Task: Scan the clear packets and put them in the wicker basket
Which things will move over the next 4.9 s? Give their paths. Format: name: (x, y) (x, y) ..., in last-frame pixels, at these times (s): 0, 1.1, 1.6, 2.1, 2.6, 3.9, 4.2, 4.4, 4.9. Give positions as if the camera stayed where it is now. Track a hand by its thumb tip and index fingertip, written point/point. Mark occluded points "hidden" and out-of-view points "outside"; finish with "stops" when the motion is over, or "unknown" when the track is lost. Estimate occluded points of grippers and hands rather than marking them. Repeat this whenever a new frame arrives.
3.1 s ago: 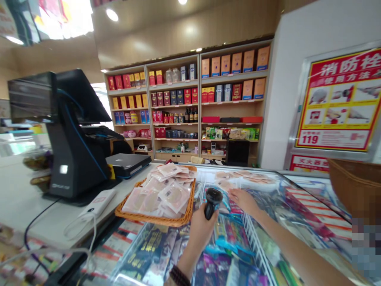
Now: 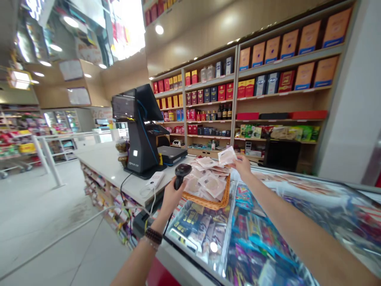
black barcode scanner: (182, 173) hidden hidden (248, 193) (249, 193) (266, 201) (246, 185) (223, 174) (183, 176)
clear pinkish packet: (227, 156) (206, 162) (206, 162) (206, 162) (206, 162) (206, 162) (206, 162) (206, 162) hidden
clear pinkish packet: hidden (263, 176) (263, 176) (262, 178) (271, 196) (280, 187) (284, 188) (274, 181) (213, 157)
right hand: (231, 160)/(234, 158) (278, 183)/(277, 180) (266, 185)/(270, 177) (259, 185)/(262, 184) (277, 205)/(280, 195) (285, 195)/(283, 198) (289, 194)/(289, 199) (278, 181)/(279, 188) (218, 159)/(218, 162)

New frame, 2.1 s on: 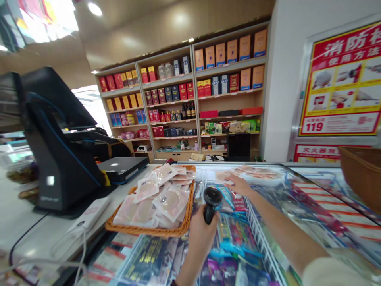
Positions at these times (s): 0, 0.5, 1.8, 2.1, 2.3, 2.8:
black barcode scanner: (212, 201) (213, 201) (228, 210) (206, 198) (178, 190) (123, 206)
clear pinkish packet: (224, 176) (234, 194) (240, 186) (243, 186) (234, 180) (171, 165)
left hand: (217, 211)/(213, 210) (218, 212)/(215, 212) (238, 226)/(227, 226) (213, 209)/(208, 212) (184, 200)/(181, 205) (131, 214)/(130, 221)
right hand: (223, 184)/(226, 182) (240, 202)/(241, 190) (245, 193)/(244, 195) (248, 190)/(249, 194) (238, 179)/(239, 186) (179, 166)/(180, 169)

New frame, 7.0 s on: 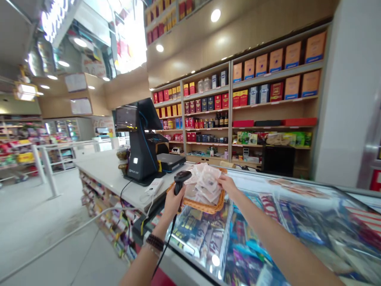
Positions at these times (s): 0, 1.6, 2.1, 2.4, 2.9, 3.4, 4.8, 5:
black barcode scanner: (181, 180) (246, 202) (248, 199) (248, 198) (248, 197) (256, 201) (205, 171) (193, 172)
clear pinkish packet: (211, 177) (210, 193) stops
clear pinkish packet: hidden hidden (272, 193) (269, 196) (271, 193) hidden (245, 171) (228, 165)
left hand: (188, 185)/(183, 192) (253, 208)/(248, 213) (255, 207)/(249, 212) (256, 206)/(249, 211) (255, 205)/(249, 209) (265, 211)/(257, 214) (212, 178)/(207, 184) (200, 177)/(195, 183)

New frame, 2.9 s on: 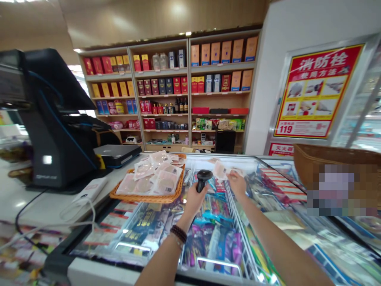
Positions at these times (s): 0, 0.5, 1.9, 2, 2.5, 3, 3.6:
black barcode scanner: (203, 178) (210, 180) (160, 161) (144, 164) (138, 176) (175, 169) (209, 180)
clear pinkish packet: (221, 170) hidden (201, 155) (186, 151) (159, 158) stops
left hand: (209, 184)/(205, 189) (216, 188)/(210, 192) (167, 167)/(162, 175) (153, 169)/(148, 177) (145, 182)/(143, 187) (182, 175)/(177, 181) (215, 188)/(209, 193)

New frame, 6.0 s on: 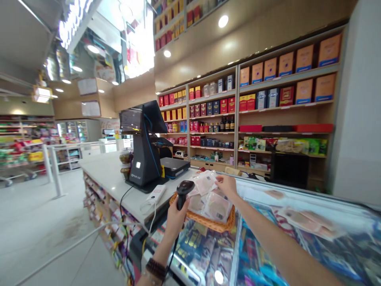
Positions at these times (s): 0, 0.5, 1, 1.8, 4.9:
black barcode scanner: (184, 191) (217, 193) (272, 215) (270, 217) (268, 214)
clear pinkish packet: (301, 219) (301, 219) (308, 220) (302, 217) (213, 178)
left hand: (191, 198)/(187, 203) (225, 202)/(219, 207) (286, 228)/(273, 232) (281, 230)/(271, 234) (276, 226)/(269, 231)
right hand: (215, 182)/(215, 181) (270, 196)/(268, 197) (318, 225)/(327, 234) (312, 219)/(317, 224) (316, 218)/(342, 234)

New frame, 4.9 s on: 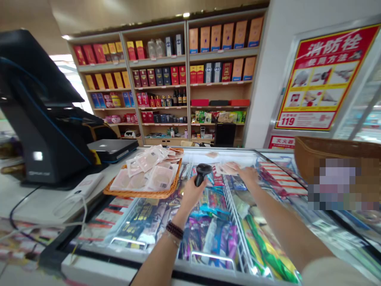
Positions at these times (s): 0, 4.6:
black barcode scanner: (202, 172) (210, 178)
left hand: (207, 180)/(203, 184) (216, 184)/(210, 188)
right hand: (233, 165)/(243, 170) (235, 173)/(238, 173)

